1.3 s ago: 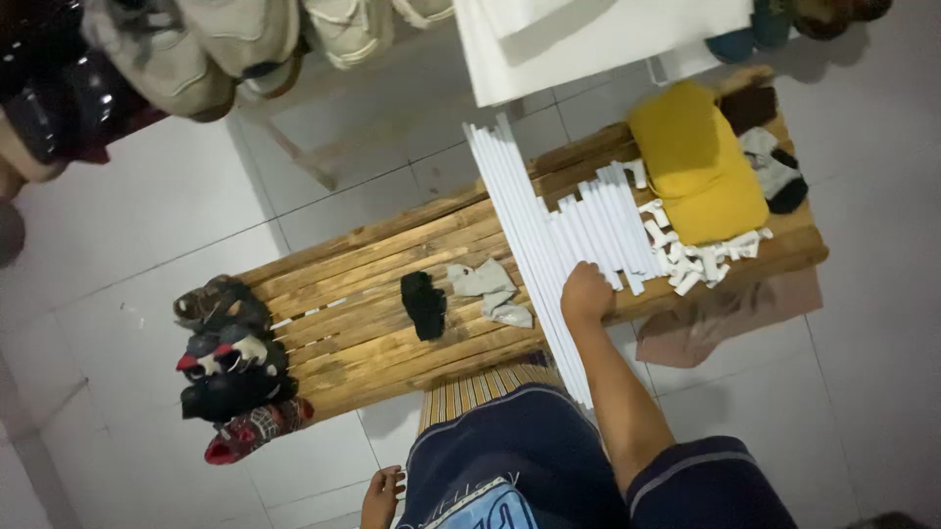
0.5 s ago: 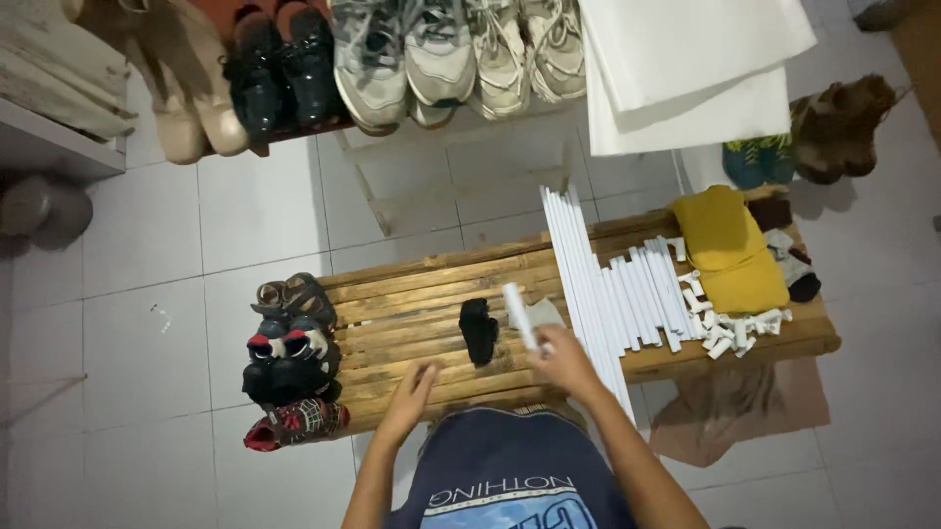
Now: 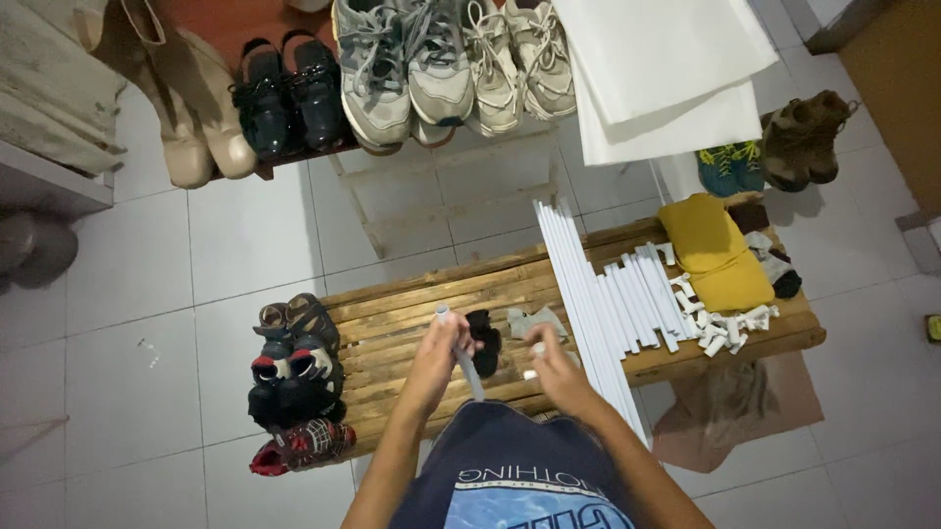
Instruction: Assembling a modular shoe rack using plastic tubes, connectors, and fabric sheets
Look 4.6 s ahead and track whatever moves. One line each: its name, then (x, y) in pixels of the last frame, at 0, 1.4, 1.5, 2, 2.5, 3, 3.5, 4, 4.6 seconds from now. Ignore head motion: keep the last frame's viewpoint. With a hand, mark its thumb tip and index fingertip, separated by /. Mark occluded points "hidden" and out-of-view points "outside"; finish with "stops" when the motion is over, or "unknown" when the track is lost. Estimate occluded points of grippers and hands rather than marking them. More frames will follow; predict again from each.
short white plastic tube: (463, 357) (505, 348) (505, 349) (498, 384) (503, 400) (506, 369) (514, 402) (501, 398) (536, 436)
white plastic corner connector: (535, 361) (543, 305) (543, 304) (549, 294) (537, 293) (534, 276) (513, 302) (541, 313) (570, 345)
left hand: (452, 318)/(467, 325) (515, 340)/(522, 350) (517, 339)/(523, 353) (528, 341)/(525, 357) (512, 340)/(517, 384) (502, 322)/(532, 352) (507, 337)/(522, 384) (521, 349)/(538, 373) (542, 372)/(548, 427)
right hand: (540, 362)/(529, 341) (519, 295)/(530, 310) (520, 295)/(533, 309) (530, 286)/(545, 299) (517, 252)/(525, 297) (509, 241)/(545, 273) (483, 262)/(514, 298) (519, 285)/(539, 314) (549, 307)/(553, 348)

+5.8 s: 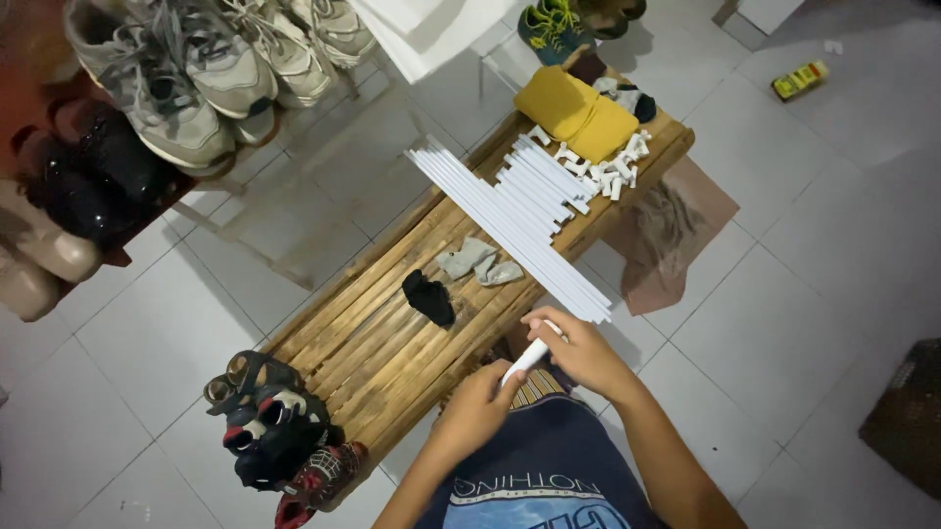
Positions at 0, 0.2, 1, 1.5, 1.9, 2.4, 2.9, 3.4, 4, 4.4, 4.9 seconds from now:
short white plastic tube: (513, 375) (502, 375) (402, 387) (412, 408) (420, 391) (438, 347) (428, 334) (370, 331) (340, 386) (341, 356) (342, 316)
white plastic corner connector: (544, 336) (524, 346) (390, 328) (395, 360) (404, 345) (423, 311) (400, 286) (347, 284) (313, 319) (325, 321) (323, 293)
short white plastic tube: hidden hidden hidden hidden hidden (549, 183) (526, 155) (412, 270) (381, 315) (390, 316) (394, 296)
left hand: (523, 374)/(521, 387) (501, 382)/(508, 373) (400, 370)/(406, 366) (410, 395)/(416, 394) (417, 380)/(424, 383) (441, 337)/(442, 338) (408, 301)/(425, 308) (331, 287)/(365, 298) (304, 315)/(319, 338) (321, 304)/(339, 335) (353, 300)/(324, 311)
right hand: (534, 321)/(521, 329) (525, 328)/(513, 326) (531, 257)/(526, 258) (553, 203)/(547, 183) (572, 174)/(559, 164) (565, 175)/(565, 173) (541, 169)/(544, 166) (452, 269)/(432, 269) (433, 314)/(403, 303) (444, 328)/(406, 307) (425, 298)/(418, 288)

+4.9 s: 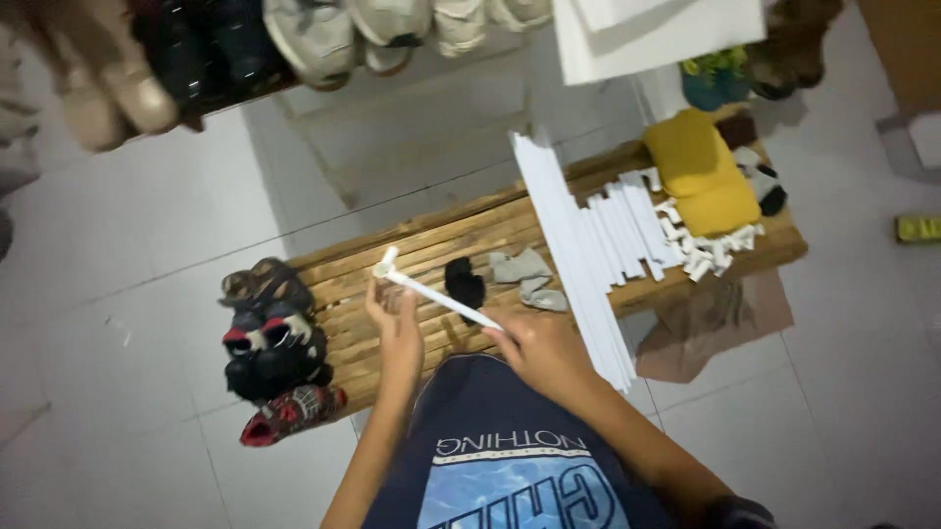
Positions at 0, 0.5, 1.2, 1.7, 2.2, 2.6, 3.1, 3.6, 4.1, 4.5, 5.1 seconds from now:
short white plastic tube: (394, 300) (419, 272) (426, 273) (417, 285) hidden hidden hidden hidden (435, 307) (433, 292) (431, 272)
white plastic corner connector: (385, 267) (384, 282) (398, 283) (390, 298) (389, 291) (390, 294) (378, 291) (377, 292) (406, 296) (399, 270) (394, 250)
short white plastic tube: (453, 304) (473, 305) (481, 307) (480, 313) (485, 310) (491, 303) (490, 299) (487, 301) (493, 311) (471, 301) (447, 303)
white plastic corner connector: hidden hidden hidden (672, 235) (656, 247) (609, 286) (606, 295) (606, 300) (595, 314) (566, 323) (517, 345)
left hand: (410, 285)/(373, 276) (483, 306)/(485, 305) (490, 300)/(491, 298) (486, 306)/(488, 305) (489, 303)/(488, 306) (485, 298)/(486, 296) (475, 294)/(477, 293) (478, 294)/(479, 295) (486, 306)/(489, 305) (510, 303)/(513, 298) (475, 311)/(481, 298)
right hand: (486, 329)/(482, 311) (545, 290)/(528, 289) (683, 243)/(676, 229) (681, 242)/(675, 234) (656, 248)/(668, 249) (613, 264)/(612, 274) (596, 261)/(597, 279) (610, 262)/(604, 288) (604, 278)/(593, 302) (564, 302)/(555, 314) (581, 281)/(578, 283)

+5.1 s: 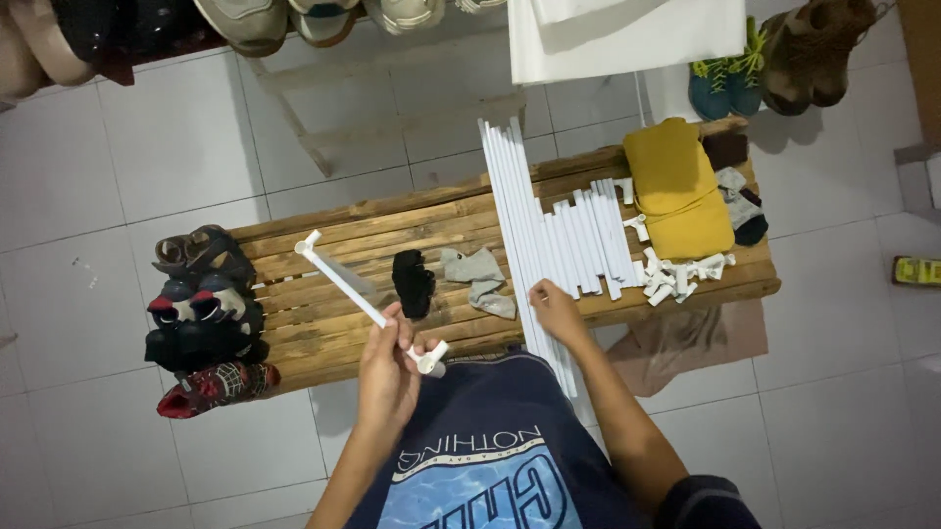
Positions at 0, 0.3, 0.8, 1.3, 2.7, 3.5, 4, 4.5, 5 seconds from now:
short white plastic tube: (347, 273) (348, 266) (349, 258) (351, 264) (372, 297) (313, 299) (297, 264) (279, 226) (297, 255)
white plastic corner connector: (306, 245) (311, 238) (309, 232) (310, 240) (307, 297) (294, 251) (310, 204) (281, 178) (259, 221)
short white plastic tube: (366, 306) (360, 305) (357, 304) (361, 308) (326, 327) (320, 302) (324, 268) (323, 269) (314, 287)
white plastic corner connector: (431, 361) (421, 370) (416, 373) (417, 370) (355, 356) (346, 361) (351, 363) (370, 364) (383, 365)
short white plastic tube: hidden hidden (601, 228) (600, 225) (410, 368) (400, 357) (408, 371) (402, 359) (404, 358)
left hand: (390, 320)/(400, 307) (387, 324)/(392, 310) (383, 323)/(390, 307) (382, 320)/(391, 304) (330, 325)/(335, 306) (332, 304)/(345, 301) (330, 289)/(357, 292) (331, 293)/(360, 287) (322, 288)/(335, 301)
right hand: (530, 292)/(528, 294) (582, 267)/(583, 257) (591, 246)/(591, 242) (586, 254)/(592, 258) (431, 373)/(413, 366) (439, 365)/(429, 349) (435, 380)/(419, 362) (411, 363)/(399, 352) (402, 375)/(388, 354)

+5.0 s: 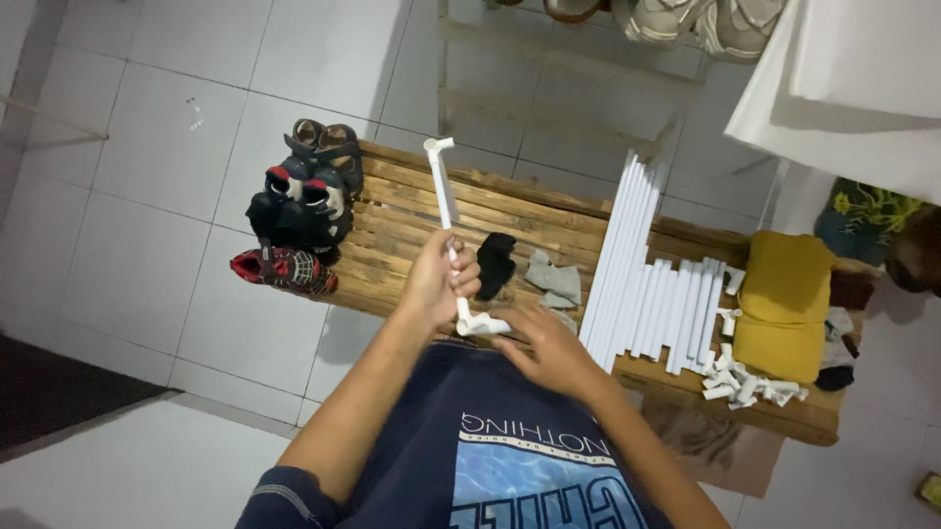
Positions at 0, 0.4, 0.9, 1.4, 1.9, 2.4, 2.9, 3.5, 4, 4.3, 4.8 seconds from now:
short white plastic tube: (448, 191) (454, 185) (432, 190) (414, 194) (372, 174) (354, 171) (354, 170) (371, 178) (354, 172) stops
white plastic corner connector: (435, 145) (437, 146) (463, 146) (402, 158) (351, 152) (322, 150) (305, 147) (316, 158) (300, 154) stops
short white plastic tube: (447, 226) (452, 235) (459, 241) (387, 234) (334, 219) (316, 223) (296, 216) (298, 222) (279, 218) stops
white plastic corner connector: (470, 323) (477, 342) (461, 345) (378, 317) (325, 301) (314, 305) (298, 295) (297, 294) (265, 285) stops
short white plastic tube: (498, 328) (536, 333) (457, 321) (394, 313) (344, 298) (335, 297) (326, 296) (341, 303) (320, 294) stops
left hand: (453, 230)/(458, 247) (447, 233)/(460, 265) (451, 235)/(459, 277) (386, 220)/(389, 258) (337, 210)/(343, 250) (326, 224)/(335, 254) (312, 232)/(302, 225) (300, 241)/(291, 227) (317, 243)/(318, 241) (421, 319)/(419, 321) (413, 319)/(411, 325)
right hand: (493, 342)/(487, 317) (473, 355)/(474, 347) (472, 352)/(471, 338) (542, 344)/(541, 332) (505, 343)/(507, 333) (466, 340)/(474, 335) (450, 334)/(457, 326) (452, 333)/(462, 328) (471, 323)/(485, 317) (535, 323)/(539, 318) (663, 353)/(657, 351)

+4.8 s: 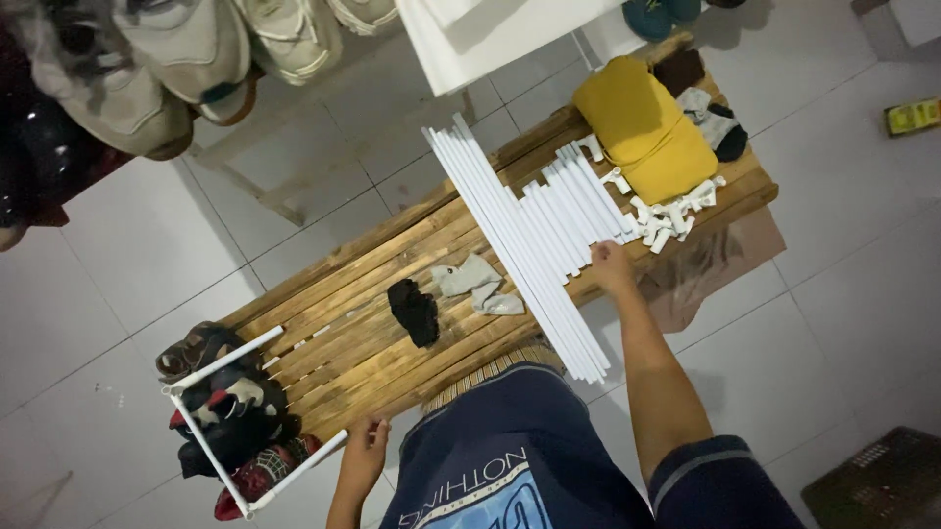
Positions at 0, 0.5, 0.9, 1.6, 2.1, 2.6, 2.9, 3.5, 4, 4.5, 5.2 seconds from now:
short white plastic tube: (600, 198) (599, 185) (561, 209) (444, 335) (439, 357) (478, 322) (497, 344) (433, 433) (402, 436) (336, 518) (345, 464)
white plastic corner connector: hidden hidden hidden hidden (671, 213) (639, 211) (559, 275) (463, 367) (400, 381) (345, 413) (332, 416)
left hand: (387, 418)/(392, 421) (420, 433)/(425, 435) (451, 377)/(453, 371) (444, 318)/(454, 323) (443, 339)/(449, 348) (480, 327)/(486, 315) (509, 350)/(511, 347) (434, 440)/(450, 433) (410, 428)/(423, 437) (341, 493)/(355, 513) (348, 467)/(355, 455)
right hand: (596, 248)/(592, 249) (604, 218)/(610, 207) (572, 238)/(576, 226) (605, 241)/(602, 235) (684, 222)/(680, 203) (632, 209)/(640, 195) (532, 252)/(545, 257) (418, 347)/(451, 376) (363, 360)/(386, 385) (299, 390)/(345, 418) (297, 404)/(323, 410)

